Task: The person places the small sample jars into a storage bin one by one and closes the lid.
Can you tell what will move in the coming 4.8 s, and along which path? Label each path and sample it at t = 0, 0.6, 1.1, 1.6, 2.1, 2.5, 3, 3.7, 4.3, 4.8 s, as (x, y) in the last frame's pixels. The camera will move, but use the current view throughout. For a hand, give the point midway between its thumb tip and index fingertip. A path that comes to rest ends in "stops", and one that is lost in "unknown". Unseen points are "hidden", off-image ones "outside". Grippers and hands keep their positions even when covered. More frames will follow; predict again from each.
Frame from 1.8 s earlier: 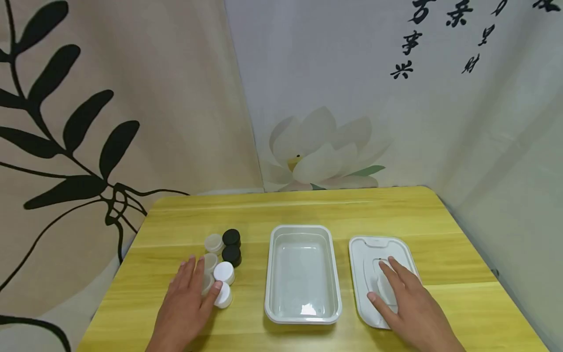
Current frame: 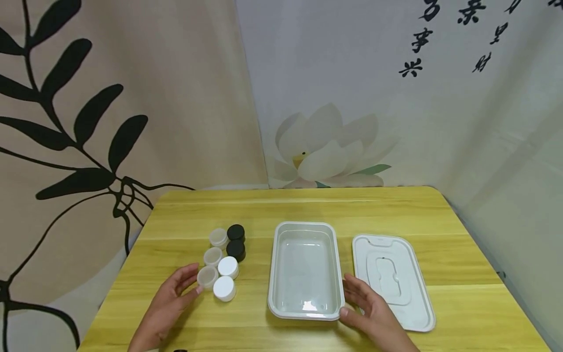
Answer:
small translucent sample jar: (208, 278) (208, 278) (207, 276) (201, 274) (213, 255) (251, 239) (290, 233) (307, 238) (316, 238) (315, 246)
left hand: (197, 273) (200, 273) (201, 274) (194, 270) (206, 251) (243, 236) (282, 231) (302, 235) (309, 236) (309, 247)

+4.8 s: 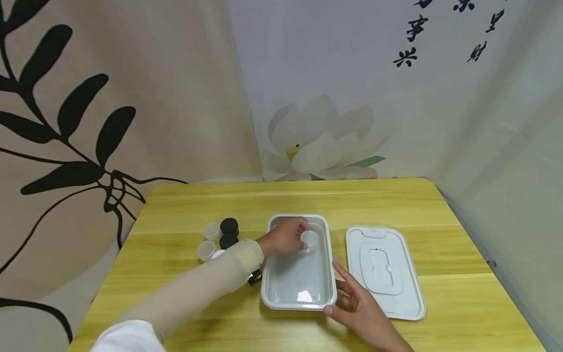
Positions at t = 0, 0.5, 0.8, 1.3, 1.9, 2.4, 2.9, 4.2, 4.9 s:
left hand: (303, 240) (307, 239) (307, 237) (305, 227) (301, 221) (289, 219) (228, 220) (195, 247) (201, 246)

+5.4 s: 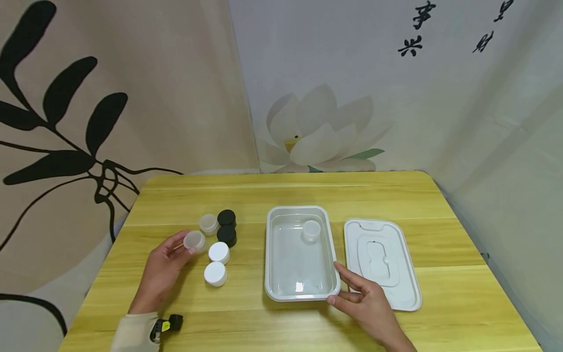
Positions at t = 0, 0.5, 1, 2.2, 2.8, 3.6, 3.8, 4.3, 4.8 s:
small translucent sample jar: (194, 242) (215, 230) (261, 224) (314, 247) stops
left hand: (187, 238) (206, 227) (253, 222) (308, 244) (310, 250) (307, 246) (307, 246) (301, 229) (237, 209)

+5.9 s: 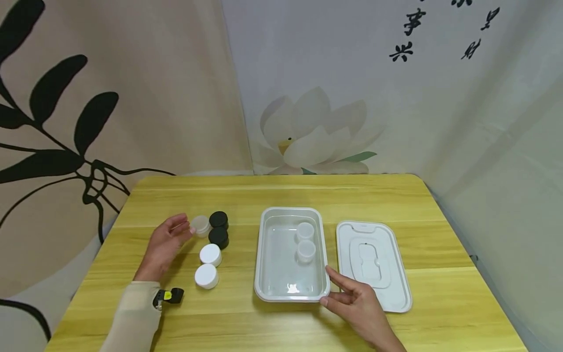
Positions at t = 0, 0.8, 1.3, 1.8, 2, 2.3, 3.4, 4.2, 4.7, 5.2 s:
small translucent sample jar: (201, 226) (200, 225) (192, 226) (186, 219) (196, 218) (231, 223) (306, 254) (308, 263) (310, 267) (310, 271)
left hand: (185, 221) (195, 223) (184, 223) (178, 215) (186, 214) (222, 219) (298, 251) (301, 260) (303, 264) (303, 269)

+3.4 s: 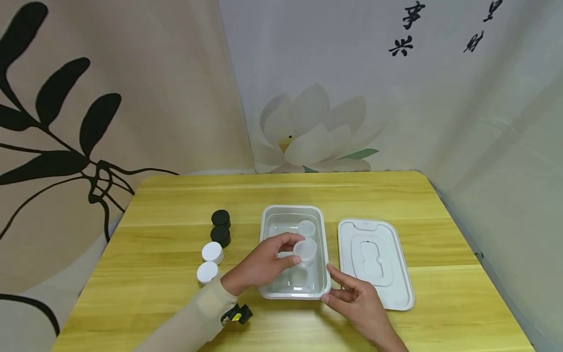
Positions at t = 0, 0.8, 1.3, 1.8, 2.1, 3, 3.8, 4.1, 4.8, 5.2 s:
small translucent sample jar: (305, 251) (309, 260) (310, 264) (310, 268) stops
left hand: (298, 249) (302, 257) (304, 262) (304, 266) (302, 266) (301, 266) (264, 240) (229, 237) (201, 254) (203, 263)

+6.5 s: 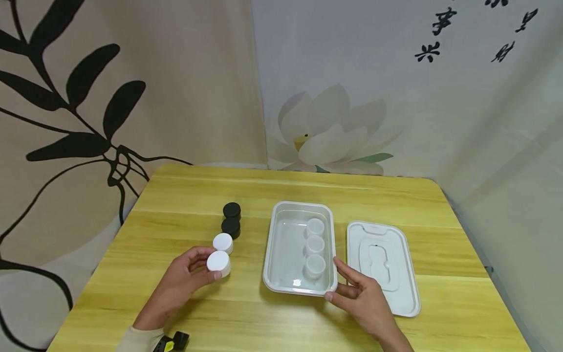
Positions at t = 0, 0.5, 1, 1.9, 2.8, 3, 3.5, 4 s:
small white sample jar: (219, 263) (230, 249) (250, 233) (293, 216) (302, 220) (303, 221) (304, 223) (307, 225)
left hand: (214, 260) (225, 246) (244, 232) (286, 215) (296, 217) stops

